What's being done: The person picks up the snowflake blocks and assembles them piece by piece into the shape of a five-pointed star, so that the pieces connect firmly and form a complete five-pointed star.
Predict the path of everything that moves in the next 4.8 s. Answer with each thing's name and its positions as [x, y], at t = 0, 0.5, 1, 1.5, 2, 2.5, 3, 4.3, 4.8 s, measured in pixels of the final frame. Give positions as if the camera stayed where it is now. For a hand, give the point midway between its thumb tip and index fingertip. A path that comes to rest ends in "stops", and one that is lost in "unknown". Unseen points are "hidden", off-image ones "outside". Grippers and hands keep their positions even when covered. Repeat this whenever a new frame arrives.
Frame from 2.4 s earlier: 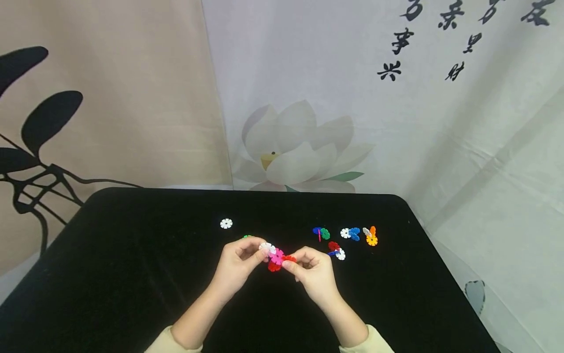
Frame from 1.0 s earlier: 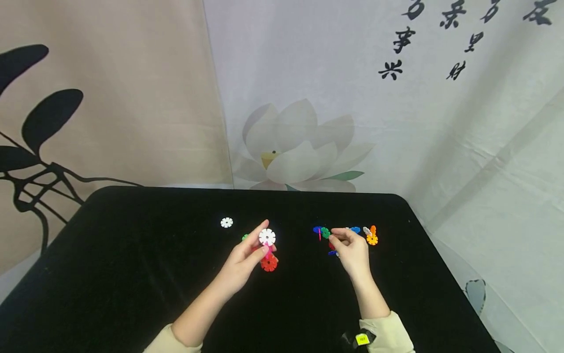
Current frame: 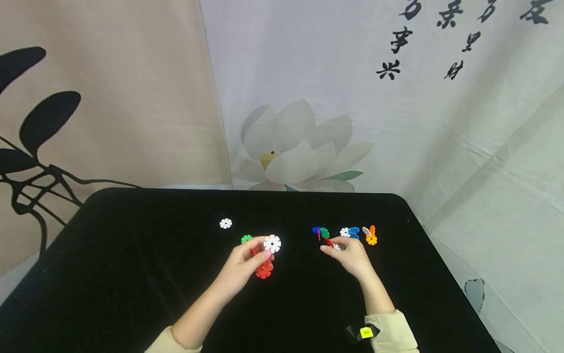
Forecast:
red, pink and white snowflake block assembly: [268, 257] [268, 264] [269, 270] [270, 270] [272, 270] [272, 269] [273, 268] [274, 261] [289, 260]
red, blue and white snowflake block cluster: [332, 244] [303, 248] [295, 255] [295, 256] [296, 257] [296, 257] [295, 257] [297, 249] [312, 243]
left hand: [267, 248] [268, 258] [271, 262] [272, 263] [273, 265] [274, 263] [274, 262] [266, 246] [244, 250]
right hand: [319, 246] [296, 246] [288, 254] [286, 254] [284, 255] [283, 256] [282, 256] [298, 245] [311, 238]

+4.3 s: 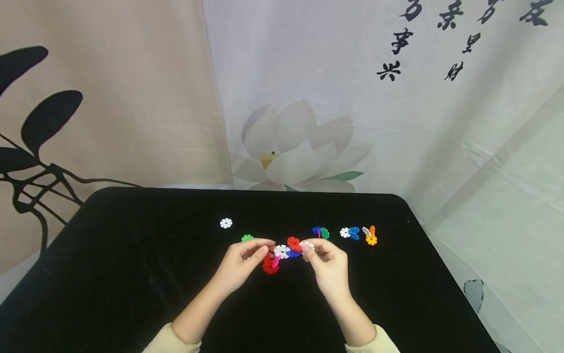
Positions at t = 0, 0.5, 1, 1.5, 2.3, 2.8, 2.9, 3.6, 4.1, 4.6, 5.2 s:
red, pink and white snowflake block assembly: [275, 261] [289, 260] [289, 262] [286, 265] [280, 271] [272, 279] [271, 280] [269, 284] [267, 286] stops
red, blue and white snowflake block cluster: [298, 248] [312, 242] [313, 243] [309, 245] [301, 252] [291, 259] [290, 259] [288, 262] [286, 263] stops
single white snowflake block: hidden [248, 259] [246, 258] [247, 260] [261, 245] [264, 247] [265, 248] [269, 252] [270, 254] stops
left hand: [266, 246] [245, 250] [241, 256] [241, 257] [256, 246] [260, 248] [261, 249] [266, 254] [267, 256] stops
right hand: [298, 245] [311, 237] [312, 238] [309, 241] [301, 245] [290, 253] [289, 253] [287, 256] [285, 258] [284, 261] [283, 263]

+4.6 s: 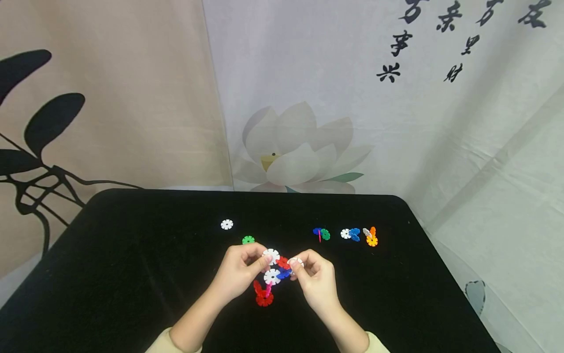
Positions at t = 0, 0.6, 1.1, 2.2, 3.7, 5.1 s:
red, pink and white snowflake block assembly: [268, 289] [269, 290] [266, 286] hidden [256, 261] [259, 264]
red, blue and white snowflake block cluster: [287, 268] [287, 269] [286, 266] [275, 268] [275, 266] [279, 272]
right hand: [285, 262] [284, 264] [285, 261] [276, 267] [349, 227] [367, 240]

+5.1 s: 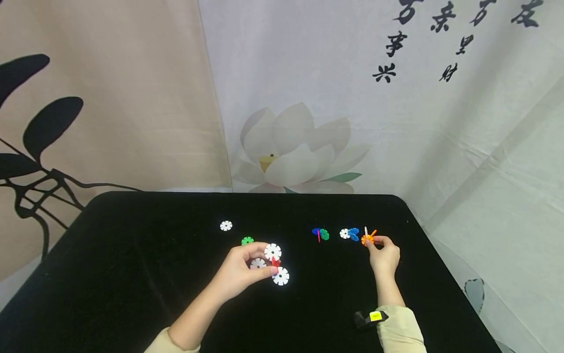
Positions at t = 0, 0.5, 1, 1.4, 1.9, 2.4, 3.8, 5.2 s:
red, pink and white snowflake block assembly: [257, 265] [258, 265] [256, 265] [256, 264] [258, 267] [262, 274] hidden [270, 287]
red, blue and white snowflake block cluster: [278, 272] [277, 272] [277, 271] [276, 270] [278, 274] [281, 286] [275, 290] [286, 286]
single white snowflake block: [273, 252] [273, 252] [271, 251] [271, 251] [274, 256] [281, 266] [279, 275] [283, 273]
orange and white snowflake block cluster: [368, 236] [371, 233] [360, 224] [336, 231] [318, 243] [306, 252] [294, 262] [293, 257]
left hand: [271, 260] [271, 261] [270, 259] [270, 259] [273, 263] [279, 275] [274, 279] [279, 274]
right hand: [366, 240] [366, 236] [355, 222] [333, 227] [313, 239] [302, 246] [285, 263] [286, 258]

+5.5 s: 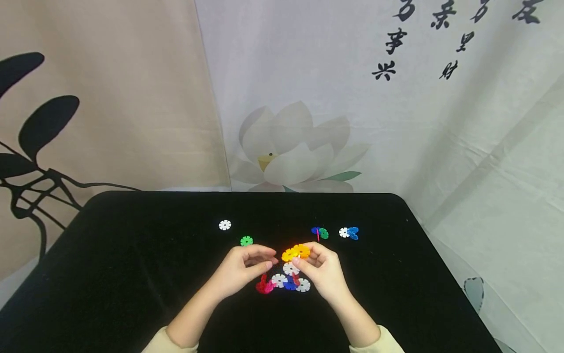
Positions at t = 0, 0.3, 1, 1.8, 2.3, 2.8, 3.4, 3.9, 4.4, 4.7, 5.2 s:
red, pink and white snowflake block assembly: [271, 285] [281, 281] [285, 279] [285, 280] [281, 284] [273, 289] [268, 293] [261, 294] [252, 293] [253, 289] [250, 280]
red, blue and white snowflake block cluster: [296, 283] [307, 278] [311, 275] [312, 276] [308, 279] [300, 284] [295, 288] [288, 291] [280, 293] [281, 290] [259, 292]
single white snowflake block: [291, 270] [301, 263] [304, 262] [305, 262] [300, 265] [292, 270] [287, 275] [283, 277] [278, 278] [279, 275] [265, 278]
orange and white snowflake block cluster: [296, 254] [305, 247] [308, 246] [310, 246] [304, 250] [297, 255] [292, 259] [290, 261] [286, 262] [287, 260] [281, 269]
single orange snowflake block: [209, 298] [209, 298] [210, 300] [213, 298] [246, 266] [264, 257] [273, 265] [270, 265] [268, 263] [268, 261] [264, 259]
left hand: [269, 258] [241, 251] [211, 293] [209, 293] [239, 264] [256, 260] [264, 265] [264, 265] [263, 263] [265, 265] [260, 259]
right hand: [289, 255] [299, 249] [303, 247] [303, 247] [298, 249] [290, 253] [285, 257] [281, 261] [279, 262] [281, 262] [274, 270]

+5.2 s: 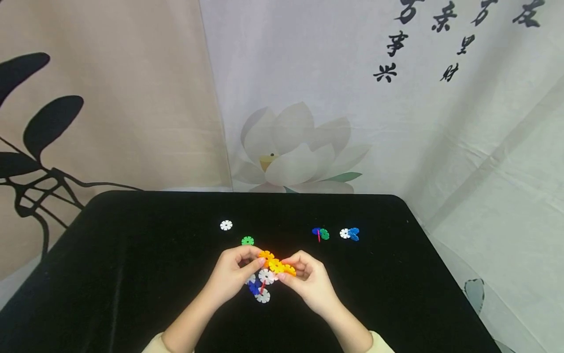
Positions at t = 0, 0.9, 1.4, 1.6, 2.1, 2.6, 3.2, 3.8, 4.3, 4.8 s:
red, pink and white snowflake block assembly: [251, 279] hidden hidden hidden hidden hidden hidden hidden hidden [226, 271]
red, blue and white snowflake block cluster: [260, 291] [251, 293] [247, 300] [248, 300] [249, 301] [250, 301] [251, 300] [251, 301] [252, 304] [255, 308]
single white snowflake block: [266, 277] [261, 281] [259, 287] [259, 288] [260, 288] [262, 289] [262, 289] [262, 289] [264, 292] [266, 296]
orange and white snowflake block cluster: [282, 269] [279, 282] [278, 287] [278, 287] [280, 288] [281, 289] [281, 289] [282, 289] [283, 293] [286, 298]
single orange snowflake block: [266, 258] [268, 266] [268, 268] [269, 269] [270, 270] [271, 271] [271, 271] [271, 272] [274, 276] [277, 281]
blue and white snowflake block cluster: [350, 234] [350, 234] [350, 234] [350, 234] [349, 234] [352, 233] [346, 226] [338, 233] [309, 253] [296, 261]
right hand: [275, 270] [275, 269] [321, 236] [341, 232] [347, 237] [349, 237] [339, 226] [329, 227] [302, 247] [290, 256]

